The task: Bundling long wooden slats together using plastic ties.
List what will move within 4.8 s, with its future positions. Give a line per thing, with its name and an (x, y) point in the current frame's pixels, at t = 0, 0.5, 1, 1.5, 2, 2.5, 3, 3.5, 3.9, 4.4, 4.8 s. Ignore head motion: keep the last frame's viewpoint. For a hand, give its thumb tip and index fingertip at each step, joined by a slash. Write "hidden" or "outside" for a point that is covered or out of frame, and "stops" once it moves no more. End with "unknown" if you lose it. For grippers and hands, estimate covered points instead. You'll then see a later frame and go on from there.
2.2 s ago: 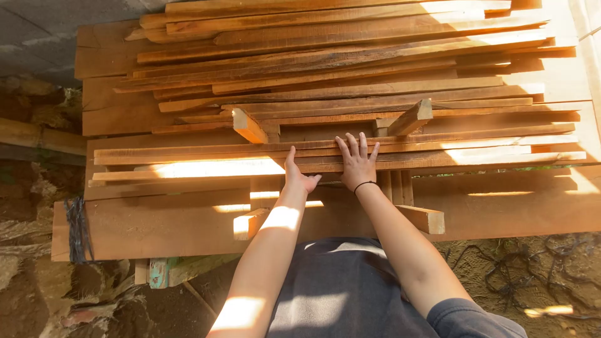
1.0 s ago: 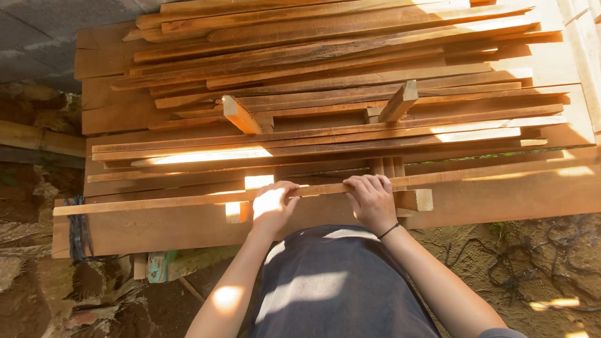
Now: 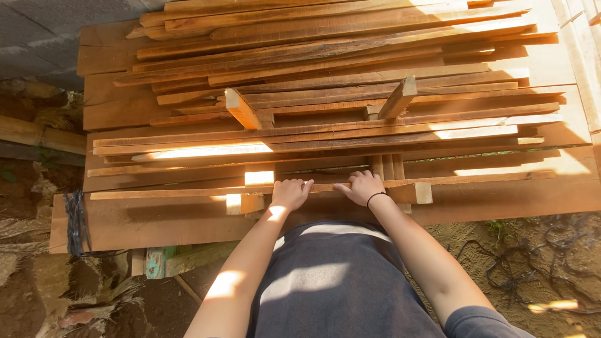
long brown wooden slat: (319, 160) (319, 160) (319, 160) (319, 160) (319, 160) (321, 162) (321, 166) (323, 176) (319, 179) stops
left hand: (311, 182)/(303, 188) (305, 197)/(303, 187) (309, 198)/(303, 189) (307, 200)/(303, 189) (299, 181)/(293, 160) (295, 182)/(293, 163) (305, 179)/(291, 162) (305, 178)/(295, 171) (302, 182)/(294, 178) (304, 176)/(295, 182) (303, 177)/(297, 180)
right hand: (336, 184)/(349, 183) (348, 196)/(349, 185) (346, 197)/(347, 187) (340, 197)/(343, 188) (348, 175)/(358, 156) (347, 175)/(359, 154) (345, 177)/(358, 159) (345, 178)/(353, 169) (345, 180)/(354, 174) (345, 172)/(352, 159) (341, 167)/(347, 145)

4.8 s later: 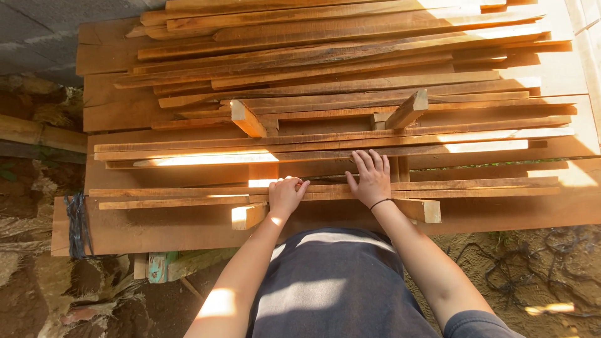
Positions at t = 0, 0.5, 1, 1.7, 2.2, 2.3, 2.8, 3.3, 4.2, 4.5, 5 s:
shorter tapered wooden slat: (331, 154) (329, 158) (331, 174) (331, 173) (332, 177) (333, 179) (335, 185) (331, 195) stops
left hand: (308, 183)/(301, 185) (309, 186)/(292, 171) (310, 188)/(293, 174) (310, 183)/(292, 167) (309, 184)/(292, 174) (308, 177)/(293, 173) (311, 191)/(302, 179) (307, 204)/(305, 193) (309, 180)/(302, 177) (304, 177)/(297, 171) (304, 176)/(302, 177)
right hand: (347, 174)/(353, 152) (347, 171)/(354, 153) (345, 186)/(352, 171) (344, 182)/(353, 164) (339, 182)/(353, 173) (338, 184)/(354, 175) (345, 195)/(351, 177) (351, 203)/(349, 189) (343, 180)/(349, 171) (343, 174)/(348, 159) (325, 154)/(332, 129)

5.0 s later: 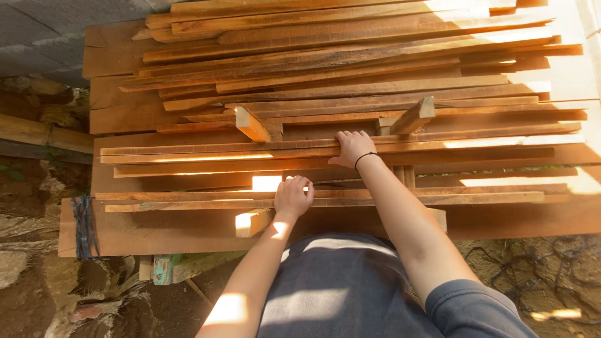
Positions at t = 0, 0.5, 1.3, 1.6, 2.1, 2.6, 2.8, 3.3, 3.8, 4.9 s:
orange-brown wooden slat: (333, 162) (333, 162) (330, 170) (332, 180) (332, 184) (334, 187) (334, 184) (329, 189) stops
long golden wooden slat: hidden hidden hidden hidden (336, 157) (336, 157) (336, 157) (336, 157) (336, 157) (334, 176)
left hand: (310, 185)/(308, 186) (311, 183)/(308, 185) (315, 189)/(301, 170) (318, 189)/(304, 174) (312, 188)/(303, 180) (313, 188)/(303, 181) (313, 189)/(301, 175) (309, 184)/(301, 187) (307, 180)/(304, 165) (313, 179)/(302, 171)
right hand: (331, 163)/(339, 138) (343, 161)/(342, 144) (332, 165)/(336, 144) (354, 179)/(362, 172) (353, 181)/(364, 181) (351, 180)/(362, 185) (351, 183)/(363, 179) (358, 180)/(364, 182) (353, 180)/(364, 155) (347, 179)/(358, 169)

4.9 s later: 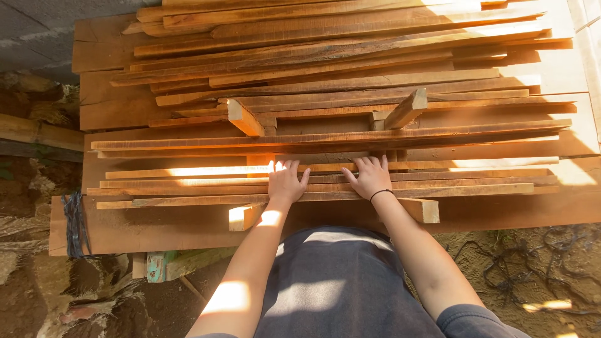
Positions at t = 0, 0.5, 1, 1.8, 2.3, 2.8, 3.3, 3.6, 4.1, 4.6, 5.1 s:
long dark-grained wooden slat: (329, 146) (329, 146) (329, 146) (329, 146) (329, 146) (329, 154) (332, 157) (335, 160) (338, 158) (331, 161) (332, 178)
left hand: (309, 171)/(298, 163) (309, 170)/(297, 158) (308, 170)/(296, 166) (303, 173)/(299, 173) (302, 172)/(299, 172) (304, 168)/(298, 154) (310, 169)/(295, 154) (306, 166)/(297, 153) (311, 168)/(297, 150) (309, 164)/(302, 154) (309, 170)/(302, 174)
right hand: (343, 170)/(354, 160) (344, 171)/(353, 154) (345, 171)/(357, 162) (344, 171)/(349, 151) (333, 171)/(345, 151) (338, 160)/(347, 144) (340, 159)/(348, 147) (341, 159)/(349, 155) (340, 164)/(347, 149) (343, 167)/(348, 151) (339, 180)/(345, 169)

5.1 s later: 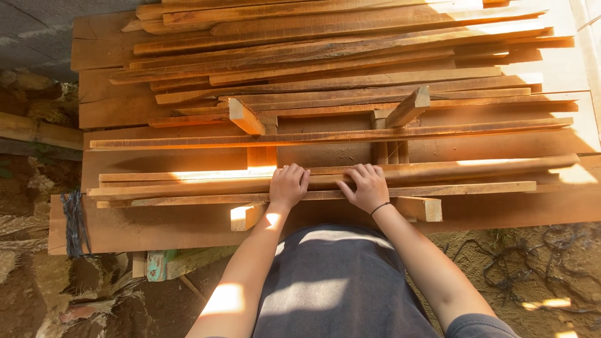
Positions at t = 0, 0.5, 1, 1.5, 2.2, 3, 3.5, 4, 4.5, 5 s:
long reddish wooden slat: (331, 137) (331, 137) (331, 137) (331, 137) (330, 154) (332, 158) (332, 172) stops
left hand: (309, 172)/(302, 176) (309, 183)/(302, 183) (310, 184)/(303, 182) (307, 167)/(302, 170) (310, 163)/(299, 148) (310, 165)/(298, 151) (304, 168)/(300, 170) (301, 176)/(302, 173) stops
right hand: (340, 183)/(346, 171) (337, 192)/(343, 178) (355, 169)/(350, 178) (348, 163)/(353, 163) (343, 150)/(349, 140) (342, 156)/(354, 152) (342, 167)/(346, 166) (339, 176)/(344, 167) stops

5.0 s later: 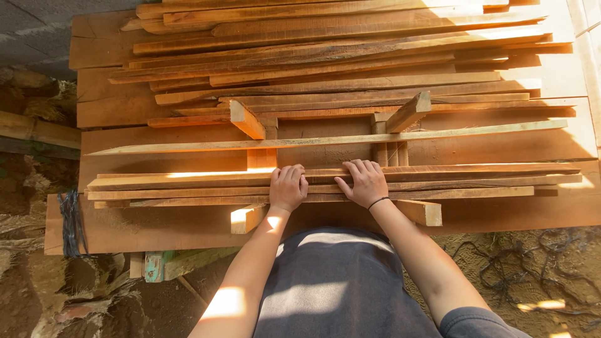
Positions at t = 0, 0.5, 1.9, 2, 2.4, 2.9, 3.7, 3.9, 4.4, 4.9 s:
long thin wooden slat: (328, 199) (328, 199) (328, 199) (328, 199) (328, 199) (328, 199) (328, 199) (328, 199) (329, 171) (329, 165)
shorter tapered wooden slat: (332, 197) (332, 197) (332, 197) (332, 197) (332, 197) (332, 197) (332, 197) (332, 197) (333, 169) (332, 163)
long dark-grained wooden slat: (333, 189) (333, 189) (333, 189) (333, 189) (333, 189) (333, 189) (333, 189) (333, 189) (336, 162) (335, 156)
long reddish wooden slat: (332, 175) (333, 174) (335, 177) (335, 177) (335, 177) (335, 177) (335, 177) (335, 177) (335, 155) (334, 149)
pale pointed wooden slat: (327, 141) (327, 141) (332, 161) (335, 162) (313, 162) (333, 170) (333, 168) (333, 168) (332, 147) (331, 141)
left hand: (304, 176)/(304, 172) (306, 173)/(303, 167) (304, 173)/(301, 175) (305, 174)/(301, 175) (307, 171)/(299, 152) (309, 171)/(303, 167) (295, 185)/(298, 184) (297, 194)/(299, 201) (300, 146)/(297, 167) (300, 144)/(294, 159)
right hand: (338, 178)/(345, 164) (337, 179)/(343, 166) (334, 157)/(347, 157) (332, 159)/(347, 156) (332, 165)/(340, 154) (331, 172)/(340, 165) (351, 203)/(345, 160) (360, 202)/(355, 158) (360, 176)/(356, 138) (355, 175)/(356, 132)

